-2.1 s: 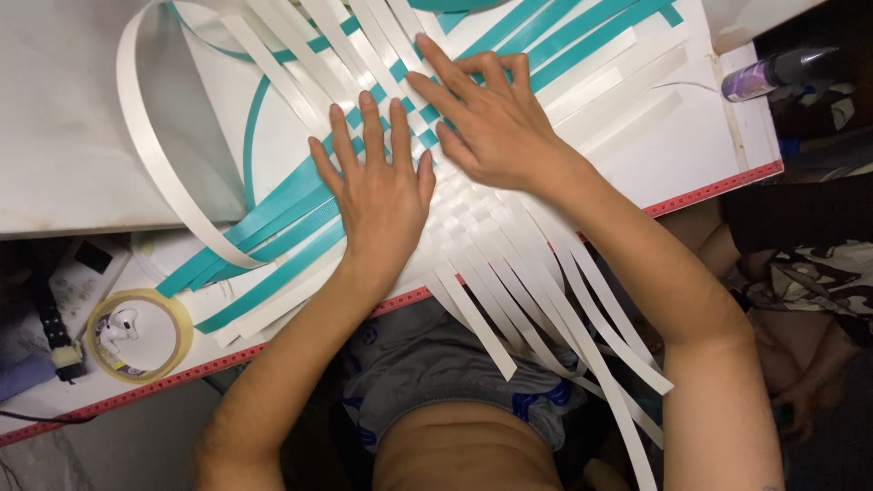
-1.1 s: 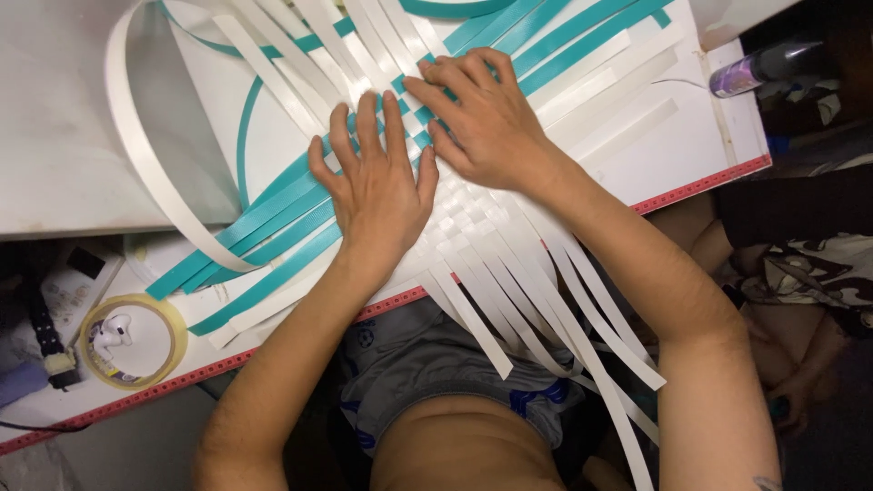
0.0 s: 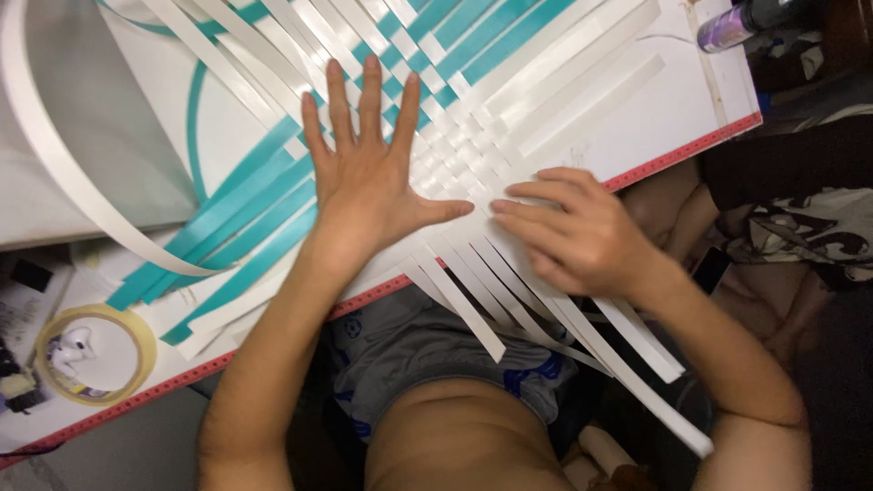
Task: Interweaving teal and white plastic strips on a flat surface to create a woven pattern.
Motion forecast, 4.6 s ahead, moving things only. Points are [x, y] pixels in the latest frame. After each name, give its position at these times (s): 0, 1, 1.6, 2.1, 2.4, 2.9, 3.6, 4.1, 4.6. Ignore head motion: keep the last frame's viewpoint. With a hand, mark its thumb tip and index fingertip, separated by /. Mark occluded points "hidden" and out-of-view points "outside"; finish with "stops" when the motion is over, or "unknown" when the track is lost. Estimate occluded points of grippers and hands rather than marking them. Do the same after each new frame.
left hand: [473, 209]/[414, 68] [476, 204]/[416, 67] [477, 205]/[414, 65] [480, 207]/[441, 78] [478, 206]/[440, 78] [477, 205]/[422, 71] [476, 206]/[426, 62] [478, 206]/[434, 65] [480, 208]/[433, 66]
right hand: [531, 226]/[492, 212] [499, 226]/[484, 194] [484, 182]/[485, 139] [482, 188]/[483, 151] [479, 180]/[480, 149] [456, 115]/[432, 76] [469, 115]/[432, 55] [451, 56]/[423, 15] [441, 56]/[416, 23]

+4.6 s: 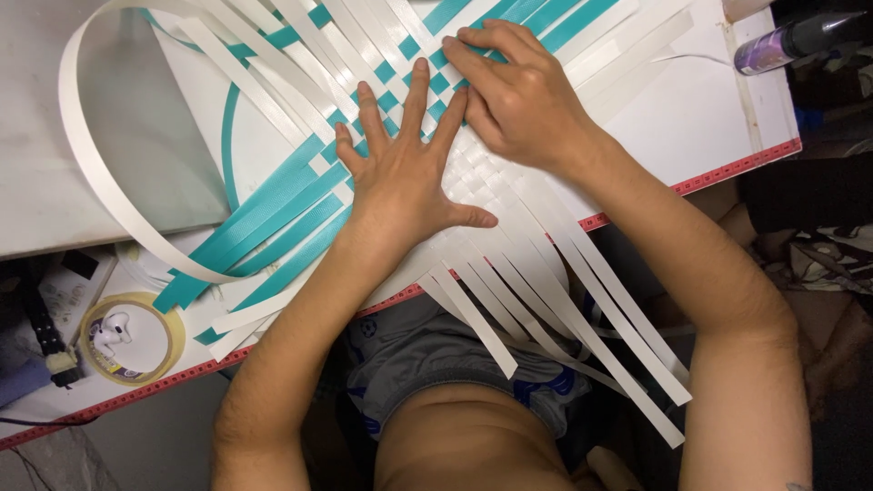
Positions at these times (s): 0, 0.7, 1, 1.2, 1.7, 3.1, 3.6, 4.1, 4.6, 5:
woven mat of teal and white plastic strips: [432, 150] [432, 152] [433, 155] [429, 153] [431, 154] [411, 172] [411, 170] [395, 177] stops
left hand: [497, 226]/[460, 85] [499, 223]/[459, 83] [499, 224]/[459, 83] [498, 222]/[456, 84] [499, 221]/[460, 88] [373, 204]/[342, 160] [387, 242]/[342, 178] [388, 231]/[343, 169] [396, 220]/[348, 157] [393, 221]/[353, 153]
right hand: [468, 78]/[444, 47] [451, 57]/[432, 22] [453, 59]/[436, 37] [452, 59]/[434, 41] [448, 69]/[419, 48] [444, 77]/[414, 65] [443, 75]/[417, 65] [441, 192]/[405, 133] [437, 205]/[399, 143] [436, 205]/[397, 153]

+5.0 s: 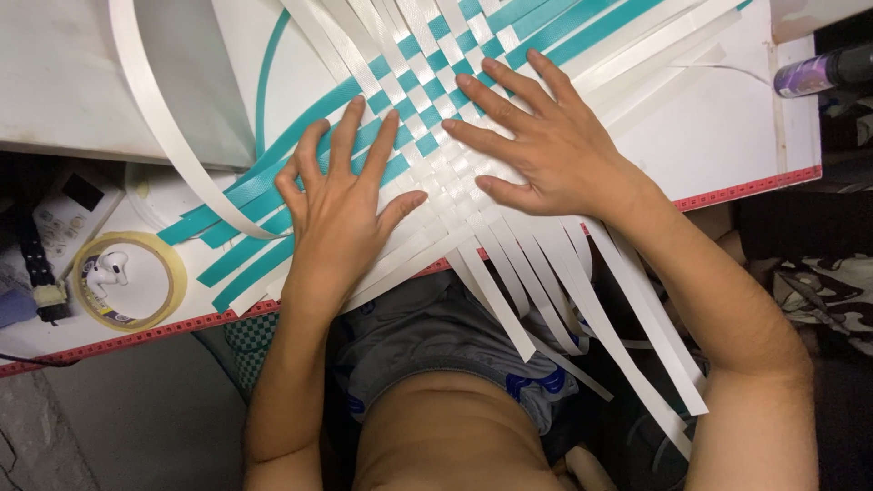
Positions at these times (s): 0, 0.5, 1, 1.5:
left hand: [423, 194]/[394, 118] [410, 200]/[408, 123] [402, 212]/[411, 136] [367, 214]/[405, 200]

